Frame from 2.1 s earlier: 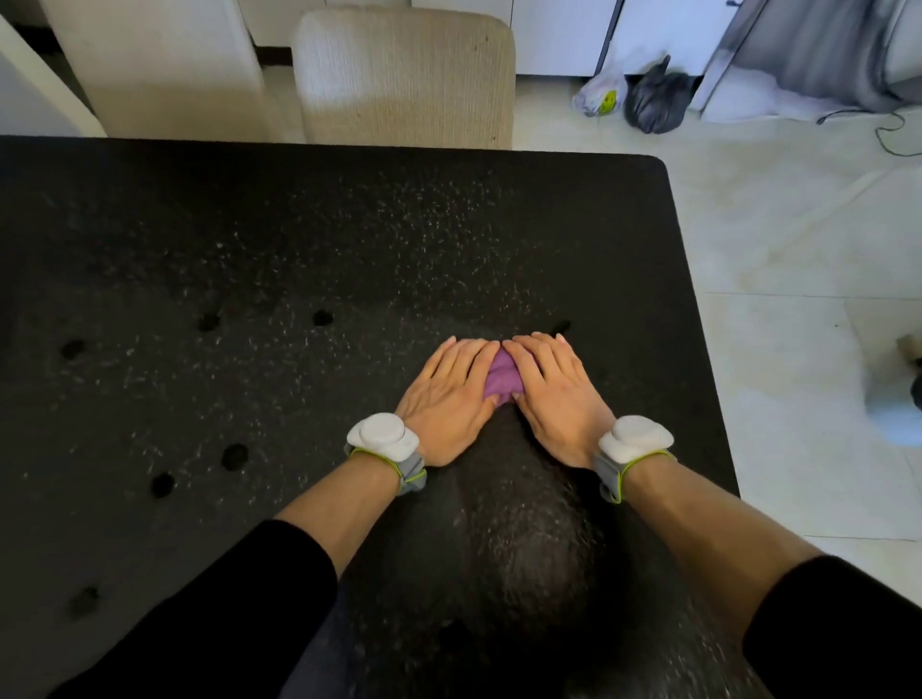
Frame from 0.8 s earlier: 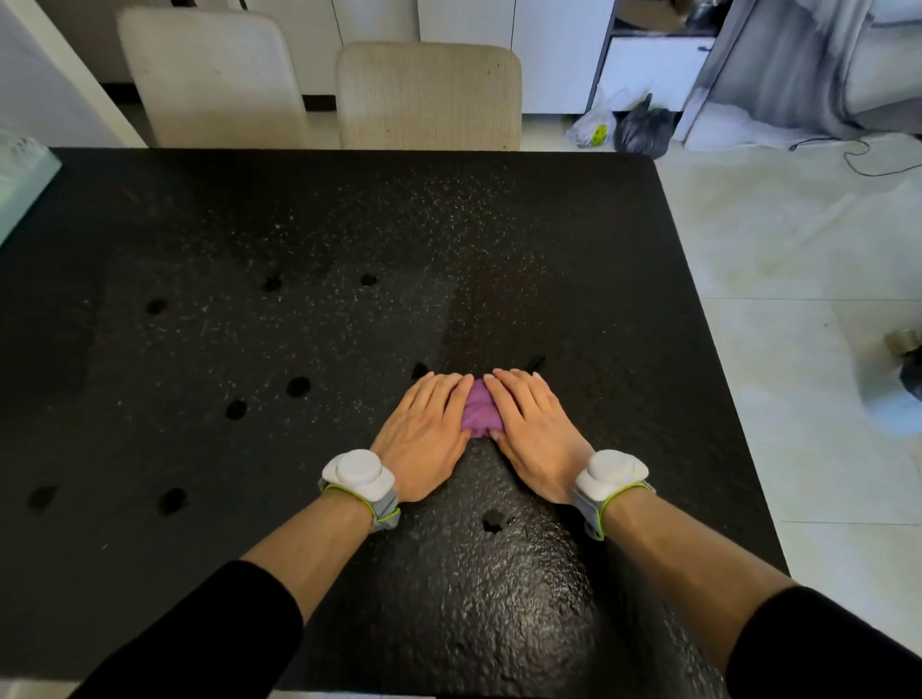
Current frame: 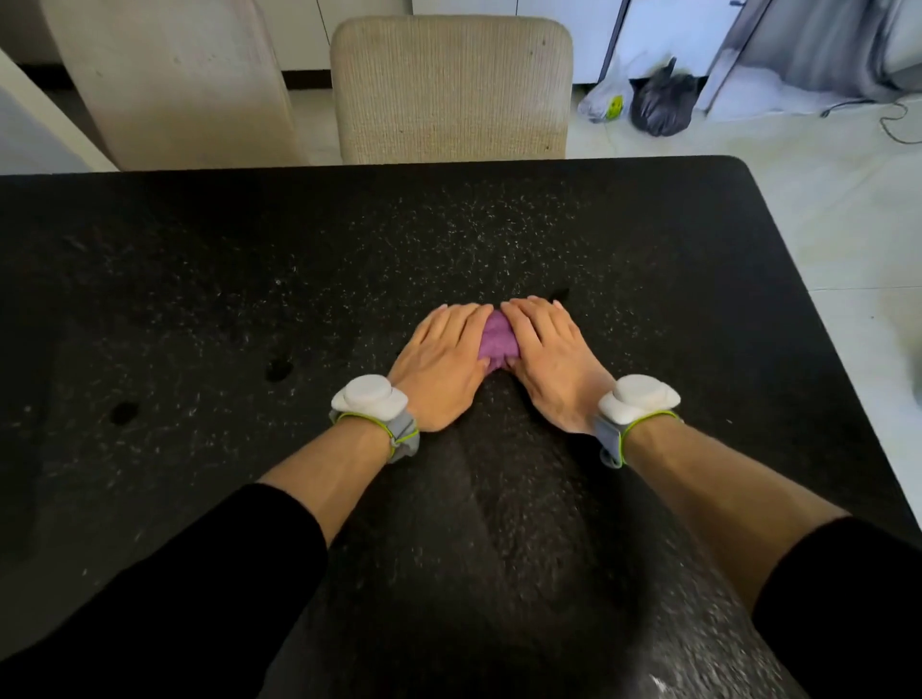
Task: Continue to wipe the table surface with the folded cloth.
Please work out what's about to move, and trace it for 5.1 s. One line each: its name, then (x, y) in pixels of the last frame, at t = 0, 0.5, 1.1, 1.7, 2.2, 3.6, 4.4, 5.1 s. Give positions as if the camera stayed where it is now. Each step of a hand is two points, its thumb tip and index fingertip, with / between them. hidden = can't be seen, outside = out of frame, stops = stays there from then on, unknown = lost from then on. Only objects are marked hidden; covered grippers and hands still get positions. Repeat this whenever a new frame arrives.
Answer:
purple and grey cleaning cloth: (498, 339) (490, 330) (475, 489) (438, 462) (417, 310) (475, 504) (460, 277) (392, 443)
left hand: (481, 359)/(482, 305) (474, 355)/(475, 301) (458, 523)/(452, 454) (421, 482)/(418, 413) (402, 328)/(404, 273) (455, 529)/(459, 459) (445, 295)/(446, 243) (379, 465)/(377, 398)
right hand: (509, 358)/(509, 306) (498, 354)/(502, 303) (489, 520)/(483, 453) (452, 479)/(448, 416) (418, 329)/(430, 284) (486, 530)/(487, 457) (461, 297)/(470, 249) (403, 468)/(402, 408)

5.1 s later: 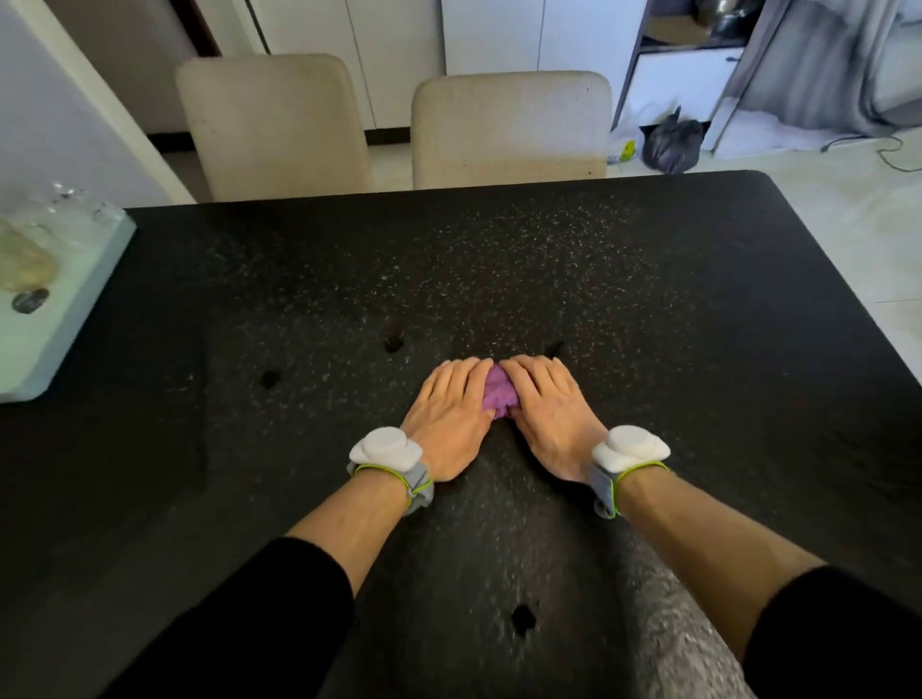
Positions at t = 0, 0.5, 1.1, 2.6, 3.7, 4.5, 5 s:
purple and grey cleaning cloth: (500, 391) (475, 497) (437, 353) (387, 445) (309, 294) (279, 437) (227, 358)
left hand: (490, 408)/(486, 354) (463, 521)/(459, 456) (424, 369)/(422, 321) (378, 468)/(363, 412) (303, 313)/(287, 272) (268, 467)/(254, 410) (220, 376)/(202, 333)
right hand: (511, 411)/(506, 364) (492, 519)/(483, 457) (448, 371)/(445, 327) (414, 451)/(385, 397) (329, 308)/(313, 269) (296, 451)/(288, 402) (238, 362)/(226, 326)

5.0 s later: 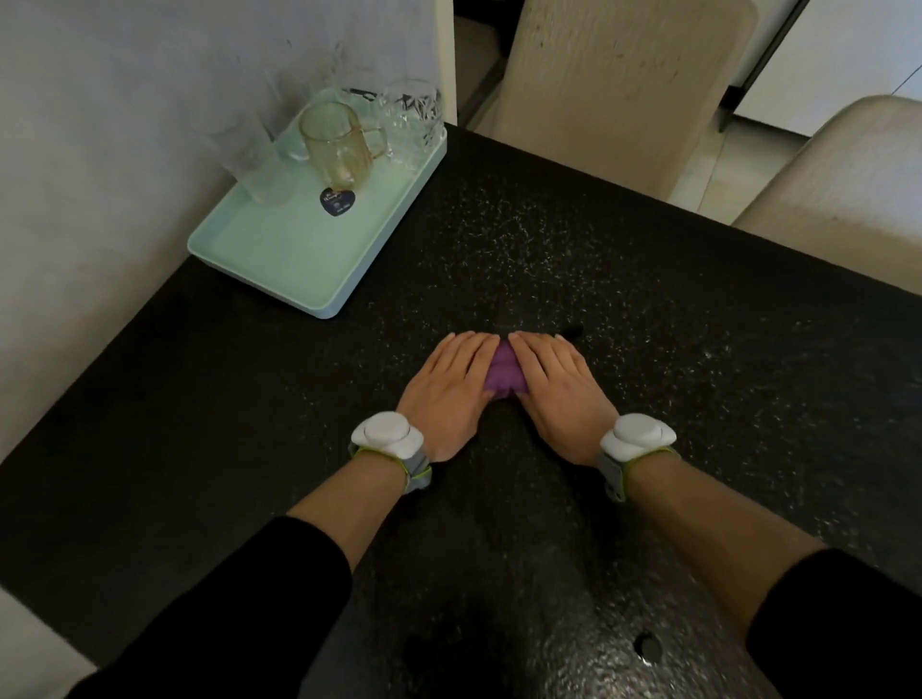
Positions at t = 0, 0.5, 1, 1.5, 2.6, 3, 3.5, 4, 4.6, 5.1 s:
purple and grey cleaning cloth: (504, 369) (502, 294) (496, 425) (546, 487) (529, 501) (397, 518) (469, 577) (418, 579) (350, 514) outside
left hand: (490, 385)/(489, 328) (490, 313)/(489, 265) (478, 452)/(480, 390) (533, 504)/(538, 441) (510, 522)/(517, 454) (390, 543)/(380, 473) (449, 599)/(450, 524) (326, 599)/(304, 539) (243, 574)/(240, 531) (298, 631)/(295, 581)
right hand: (516, 383)/(514, 332) (513, 316)/(516, 270) (506, 450)/(507, 392) (558, 517)/(562, 451) (537, 535)/(543, 462) (412, 548)/(398, 479) (484, 615)/(469, 540) (426, 609)/(398, 543) (364, 547)/(342, 492) outside/(366, 682)

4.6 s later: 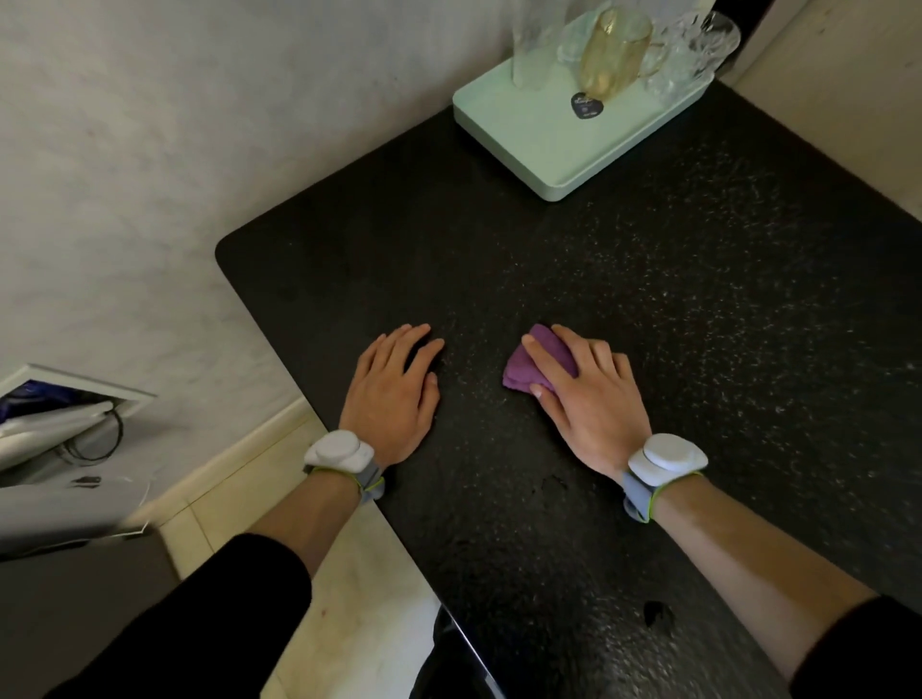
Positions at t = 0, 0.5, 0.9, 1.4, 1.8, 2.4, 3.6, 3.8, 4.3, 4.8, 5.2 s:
purple and grey cleaning cloth: (536, 360) (524, 514) (527, 456) (509, 472) (506, 471) (507, 429) (491, 481) (485, 459) (397, 335) (338, 270) (312, 248)
left hand: (429, 372)/(432, 340) (463, 432)/(466, 396) (464, 456)/(467, 415) (460, 455)/(466, 413) (455, 455)/(461, 411) (456, 455)/(462, 411) (466, 454)/(474, 414) (465, 431)/(471, 398) (374, 319)/(378, 300) (309, 249)/(315, 238) (282, 235)/(286, 225)
right hand: (538, 392)/(536, 340) (532, 545)/(515, 490) (532, 480)/(529, 427) (511, 490)/(504, 435) (510, 507)/(503, 450) (508, 466)/(507, 411) (485, 507)/(493, 438) (481, 477)/(490, 409) (399, 360)/(397, 302) (337, 287)/(332, 235) (317, 267)/(308, 219)

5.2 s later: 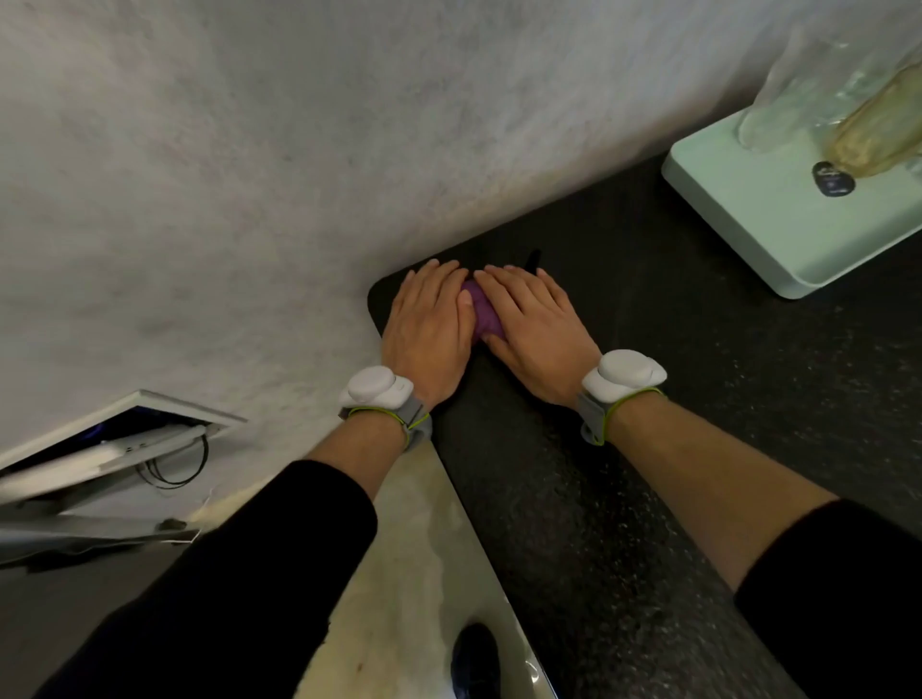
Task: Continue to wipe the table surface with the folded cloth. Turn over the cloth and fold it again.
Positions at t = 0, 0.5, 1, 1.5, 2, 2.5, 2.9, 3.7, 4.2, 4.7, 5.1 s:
purple and grey cleaning cloth: (483, 310) (528, 442) (623, 618) outside outside outside (771, 604) (863, 657) outside outside outside
left hand: (458, 294)/(453, 275) (503, 433)/(489, 395) (607, 632)/(576, 557) outside/(661, 683) outside outside/(702, 636) (786, 591)/(741, 509) (841, 584)/(796, 577) outside/(855, 471) (814, 640)/(788, 613) outside
right hand: (485, 334)/(484, 274) (534, 467)/(525, 395) (632, 648)/(623, 566) outside outside outside/(770, 671) (777, 627)/(793, 542) outside outside outside outside

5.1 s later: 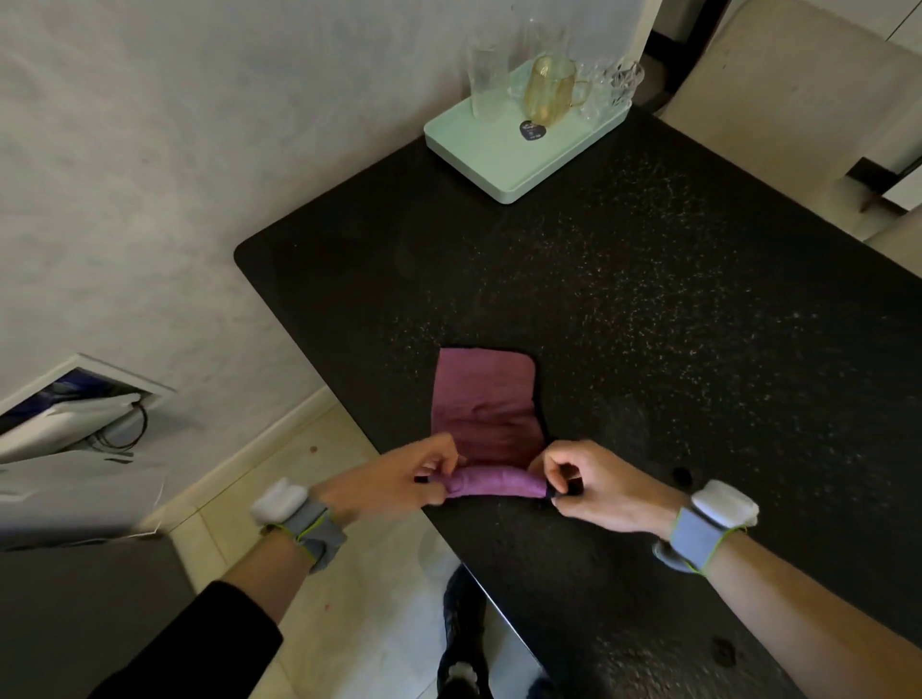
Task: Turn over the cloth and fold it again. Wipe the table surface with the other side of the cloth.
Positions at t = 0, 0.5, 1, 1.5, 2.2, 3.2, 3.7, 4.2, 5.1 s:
purple and grey cleaning cloth: (487, 425) (487, 453) (491, 486) (492, 476) (545, 337) (566, 361) (530, 366) (518, 389) (587, 391)
left hand: (444, 495)/(448, 478) (471, 555)/(476, 504) (450, 615)/(473, 611) (517, 573)/(523, 555) (372, 251)/(378, 234) (423, 168)/(389, 177) (440, 317)/(427, 306) (440, 444)/(430, 428) (607, 374)/(587, 345)
right hand: (562, 501)/(566, 491) (529, 535)/(529, 488) (551, 601)/(552, 587) (553, 579)/(549, 534) (767, 255)/(760, 248) (800, 180)/(792, 193) (643, 307)/(642, 300) (624, 452)/(620, 442) (636, 406)/(625, 398)

